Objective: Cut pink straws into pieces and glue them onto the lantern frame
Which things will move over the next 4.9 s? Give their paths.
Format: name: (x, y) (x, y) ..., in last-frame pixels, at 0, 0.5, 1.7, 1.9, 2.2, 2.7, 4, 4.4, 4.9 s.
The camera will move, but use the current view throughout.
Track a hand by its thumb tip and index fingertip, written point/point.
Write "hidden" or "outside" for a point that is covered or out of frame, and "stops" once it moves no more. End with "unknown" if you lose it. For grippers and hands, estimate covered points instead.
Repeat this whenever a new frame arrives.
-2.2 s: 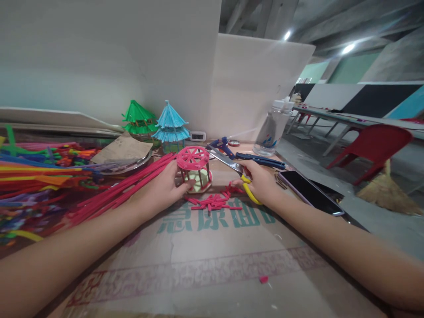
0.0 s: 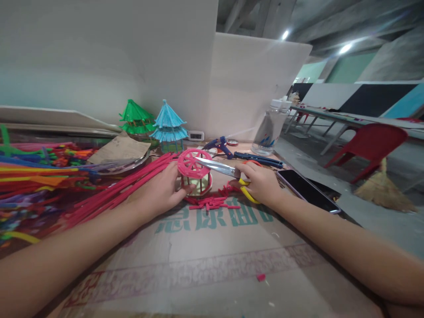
left hand: (192, 186)/(192, 172) (191, 174)/(177, 159) (192, 178)/(190, 162) (192, 178)/(190, 162) (192, 179)/(190, 162) (192, 179)/(190, 163) (192, 182)/(191, 164) (191, 182)/(191, 164) (193, 179)/(188, 163)
right hand: (231, 181)/(235, 173) (229, 180)/(232, 168) (227, 183)/(231, 169) (227, 183)/(230, 168) (230, 181)/(232, 170) (230, 182)/(233, 172) (231, 182)/(231, 170) (232, 181)/(233, 172) (231, 176)/(235, 164)

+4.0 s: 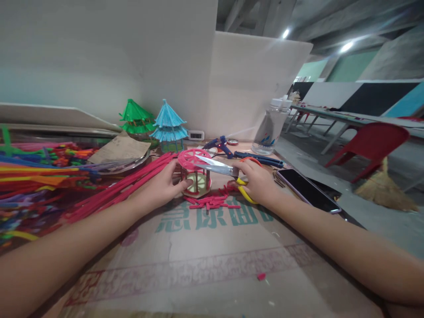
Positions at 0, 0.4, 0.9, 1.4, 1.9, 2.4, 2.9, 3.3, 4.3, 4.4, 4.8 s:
scissors with yellow and orange handles: (236, 172) (235, 174) (238, 169) (240, 164) (239, 172) (242, 184) stops
blue hot glue gun: (219, 142) (219, 142) (219, 142) (219, 142) (219, 142) (219, 142) (225, 138) (231, 133) (222, 164) stops
left hand: (192, 182)/(191, 163) (191, 182)/(192, 164) (193, 178)/(188, 162) (192, 179)/(190, 163) (189, 176)/(189, 159) (188, 177)/(189, 161) (188, 178)/(189, 159) (187, 177)/(189, 157) stops
right hand: (231, 181)/(231, 169) (233, 181)/(233, 172) (231, 176)/(235, 163) (235, 172)/(239, 158) (244, 176)/(238, 168) (233, 157)/(233, 145) unknown

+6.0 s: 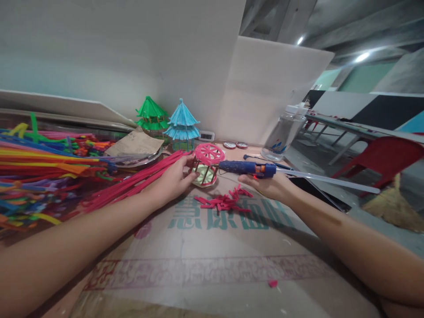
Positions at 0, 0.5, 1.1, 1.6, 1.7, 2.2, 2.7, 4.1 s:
blue hot glue gun: (246, 168) (246, 167) (246, 166) (247, 165) (246, 165) (245, 168) (245, 167) (227, 145)
right hand: (234, 174)/(250, 175) (233, 174)/(249, 175) (235, 173)/(235, 170) (236, 171)/(239, 172) (236, 172)/(246, 178) (235, 174)/(249, 182) (236, 174)/(250, 182) (224, 150)/(227, 151)

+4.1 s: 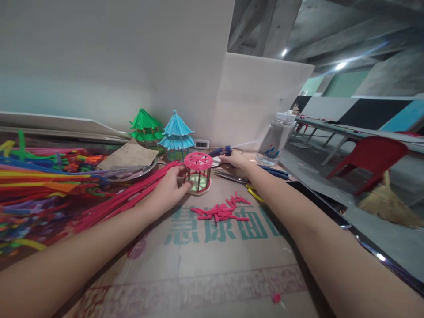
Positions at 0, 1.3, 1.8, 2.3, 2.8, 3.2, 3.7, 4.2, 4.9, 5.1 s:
short pink straw piece: hidden (214, 197) (221, 181) (216, 186) (215, 188) (215, 188) hidden hidden hidden hidden
left hand: (193, 181)/(191, 172) (196, 184)/(192, 175) (196, 186)/(193, 173) (197, 188)/(195, 177) (197, 188)/(196, 177) (197, 188)/(194, 177) (197, 187)/(194, 177) stops
right hand: (219, 158)/(223, 158) (218, 193)/(216, 196) (219, 185)/(222, 190) (215, 188)/(217, 195) (213, 189)/(215, 196) (217, 183)/(219, 194) (216, 197)/(212, 178) (215, 195)/(213, 182) stops

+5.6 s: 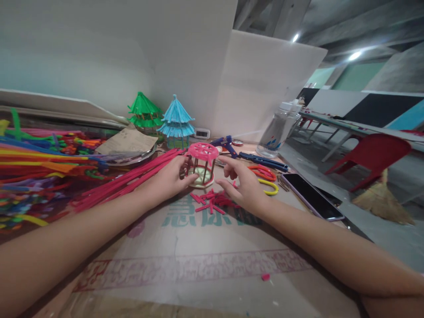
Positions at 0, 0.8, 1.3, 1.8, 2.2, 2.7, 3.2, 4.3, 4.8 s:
left hand: (197, 174)/(196, 166) (193, 175)/(193, 162) (196, 177)/(206, 156) (196, 177)/(204, 154) (193, 173)/(193, 149) (194, 174)/(197, 160) (194, 170)/(193, 165) (193, 169)/(190, 166) (194, 170)/(192, 169)
right hand: (216, 181)/(217, 160) (215, 184)/(214, 179) (214, 186)/(212, 183) (215, 186)/(210, 183) (215, 185)/(212, 182) (215, 183)/(212, 181) (218, 176)/(217, 176) (236, 151)/(238, 168) (249, 155)/(245, 152)

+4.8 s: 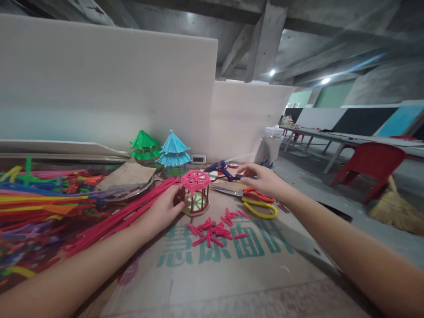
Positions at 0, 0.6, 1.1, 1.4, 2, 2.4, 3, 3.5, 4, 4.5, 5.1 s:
pink-topped lantern frame: (195, 192) (195, 191) (195, 191) (195, 191) (195, 191) (199, 191) (192, 183) stops
blue hot glue gun: (219, 166) (219, 166) (219, 166) (219, 166) (219, 167) (220, 165) (240, 188) (231, 204) stops
left hand: (190, 199)/(188, 197) (183, 191)/(181, 185) (182, 187)/(177, 192) (183, 188)/(176, 194) (181, 192)/(179, 188) (187, 201)/(191, 192) (185, 193)/(187, 186) (183, 193)/(185, 182) stops
right hand: (242, 179)/(238, 176) (242, 186)/(237, 185) (239, 187)/(237, 187) (241, 183)/(238, 181) (220, 177)/(223, 172) (221, 174)/(220, 173) (232, 194)/(231, 199) (222, 213)/(226, 211) (223, 207)/(234, 211) (223, 207)/(231, 212) (224, 207)/(229, 212)

